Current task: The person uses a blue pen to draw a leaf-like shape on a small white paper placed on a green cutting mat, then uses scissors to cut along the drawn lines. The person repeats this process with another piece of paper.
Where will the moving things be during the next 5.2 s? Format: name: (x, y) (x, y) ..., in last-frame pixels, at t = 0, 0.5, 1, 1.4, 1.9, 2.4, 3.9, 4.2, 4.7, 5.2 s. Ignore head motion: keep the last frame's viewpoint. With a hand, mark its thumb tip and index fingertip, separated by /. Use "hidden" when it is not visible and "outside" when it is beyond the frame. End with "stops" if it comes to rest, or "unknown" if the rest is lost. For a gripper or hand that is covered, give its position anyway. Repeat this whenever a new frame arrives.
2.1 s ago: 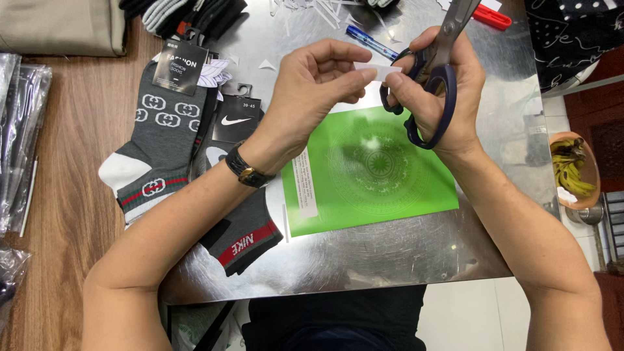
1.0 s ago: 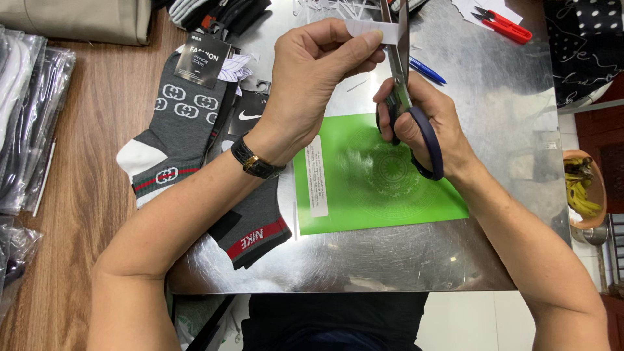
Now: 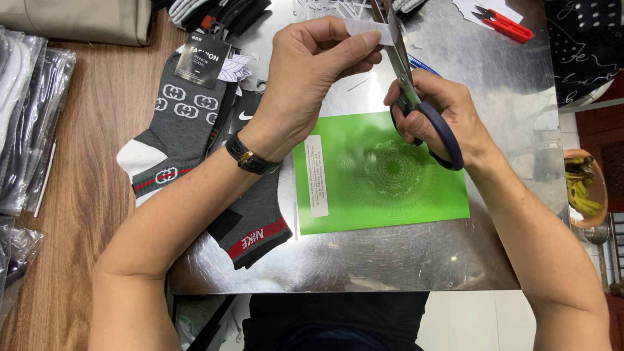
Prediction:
scissors with dark purple handles: (408, 88) (424, 87) (438, 85) (454, 73) (480, 89) (484, 104) stops
small white leaf-shaped paper: (370, 32) (375, 33) (381, 34) (382, 37) (365, 130) (362, 138) stops
blue ballpoint pen: (417, 63) (417, 63) (417, 63) (417, 63) (417, 63) (417, 63) (421, 94) (427, 86) (431, 55) (406, 76)
left hand: (367, 41)/(369, 49) (374, 41)/(375, 49) (381, 42)/(379, 52) (383, 42)/(382, 54) (364, 129)/(363, 134) (367, 148)/(360, 151) (363, 203)/(358, 151) stops
right hand: (405, 122)/(390, 106) (419, 120)/(408, 104) (440, 125)/(425, 98) (452, 108)/(444, 82) (495, 108)/(507, 77) (371, 151)/(366, 132) (434, 77)/(422, 93) (426, 94)/(409, 99) (403, 118)/(390, 118) (387, 129)/(393, 128)

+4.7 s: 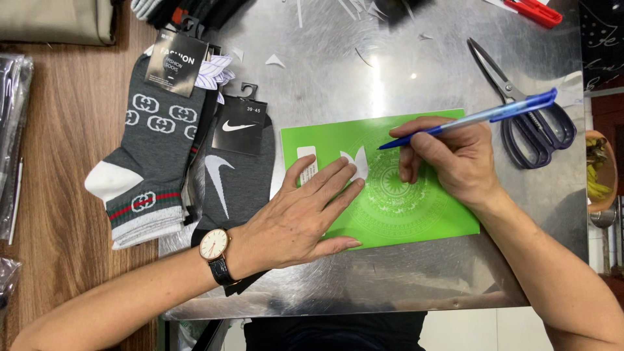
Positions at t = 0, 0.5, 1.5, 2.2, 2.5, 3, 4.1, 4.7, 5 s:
blue ballpoint pen: (468, 120) (429, 141) (406, 142) (402, 145) (403, 142) (406, 145) (406, 144) (411, 135) (406, 136)
right hand: (415, 138)/(398, 133) (393, 151)/(402, 148) (376, 155)/(392, 150) (375, 159)/(389, 154) (377, 156)/(393, 147) (374, 158)/(393, 150) (376, 158)/(395, 150) (380, 148)/(397, 146) (376, 149)/(396, 147)

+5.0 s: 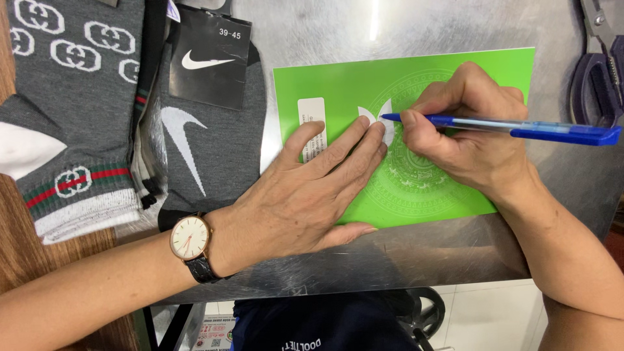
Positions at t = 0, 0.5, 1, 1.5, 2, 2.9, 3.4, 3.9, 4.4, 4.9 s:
small white leaf-shaped paper: (380, 123) (381, 123) (381, 123) (380, 123) (381, 122) (388, 135) stops
blue ballpoint pen: (501, 127) (499, 135) (501, 137) (495, 138) (499, 137) (515, 117) (514, 116) (514, 122) (515, 131) (513, 140)
right hand: (403, 111)/(432, 110) (404, 114)/(434, 113) (402, 118)/(433, 111) (396, 117)/(430, 109) (401, 112)/(434, 105) (420, 104)/(448, 101) (417, 106)/(447, 108) (415, 116)/(447, 116) (414, 125)/(445, 124) (415, 131)/(442, 132)

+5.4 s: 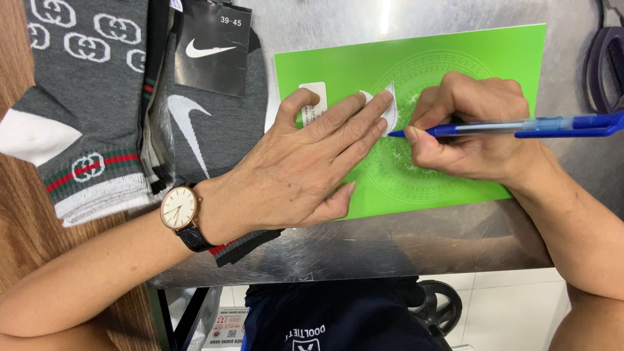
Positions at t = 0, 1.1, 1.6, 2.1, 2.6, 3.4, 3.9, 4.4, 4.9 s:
small white leaf-shaped paper: (385, 110) (386, 112) (388, 129) (388, 129) (387, 130) (389, 124) stops
blue ballpoint pen: (509, 127) (508, 112) (515, 112) (508, 110) (507, 108) (504, 99) (501, 103) (496, 107) (491, 109)
left hand: (345, 184)/(378, 121) (345, 181)/(370, 132) (343, 204)/(366, 153) (346, 205)/(364, 154) (345, 206)/(362, 157) (350, 207)/(370, 145) stops
right hand: (404, 131)/(433, 126) (408, 133)/(434, 124) (410, 121)/(436, 114) (405, 121)/(428, 112) (407, 113)/(433, 108) (412, 97)/(437, 92) (403, 97)/(431, 98) (404, 101)/(430, 100) (402, 103)/(424, 99)

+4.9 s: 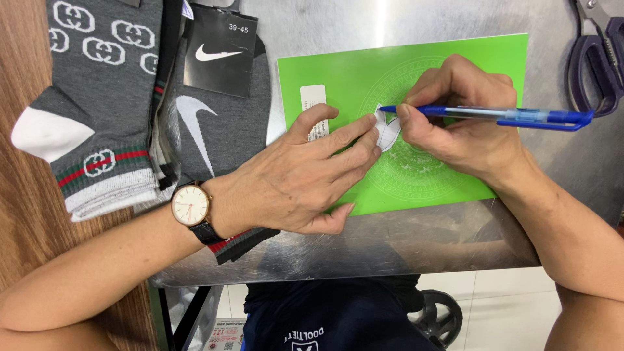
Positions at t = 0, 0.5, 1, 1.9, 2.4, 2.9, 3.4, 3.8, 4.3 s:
blue ballpoint pen: (486, 114) (480, 124) (483, 127) (482, 127) (495, 125) (501, 122) (486, 130) (491, 125) (494, 124)
left hand: (347, 208)/(368, 152) (347, 208)/(369, 150) (345, 211)/(371, 149) (322, 215)/(360, 149) (316, 196)/(361, 145) (328, 197)/(373, 140) (327, 194)/(371, 141) stops
right hand: (400, 108)/(421, 105) (396, 121)/(417, 117) (393, 124)/(415, 119) (395, 135)/(413, 126) (409, 148)/(427, 139) (409, 132)/(426, 126) (396, 137)/(417, 127) (398, 121)/(423, 115) (401, 114)/(425, 110)

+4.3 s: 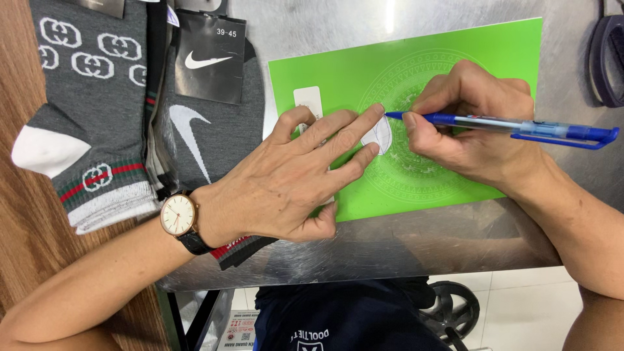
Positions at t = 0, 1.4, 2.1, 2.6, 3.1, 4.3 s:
blue ballpoint pen: (502, 125) (506, 126) (504, 126) (501, 133) (507, 127) (520, 107)
left hand: (325, 201)/(367, 148) (337, 207)/(380, 145) (335, 207)/(376, 144) (336, 210)/(376, 144) (339, 206)/(378, 143) (335, 215)/(376, 146)
right hand: (402, 115)/(428, 112) (406, 142)/(430, 135) (403, 128)/(427, 121) (402, 140)/(425, 132) (407, 146)/(432, 140) (426, 119)/(446, 110)

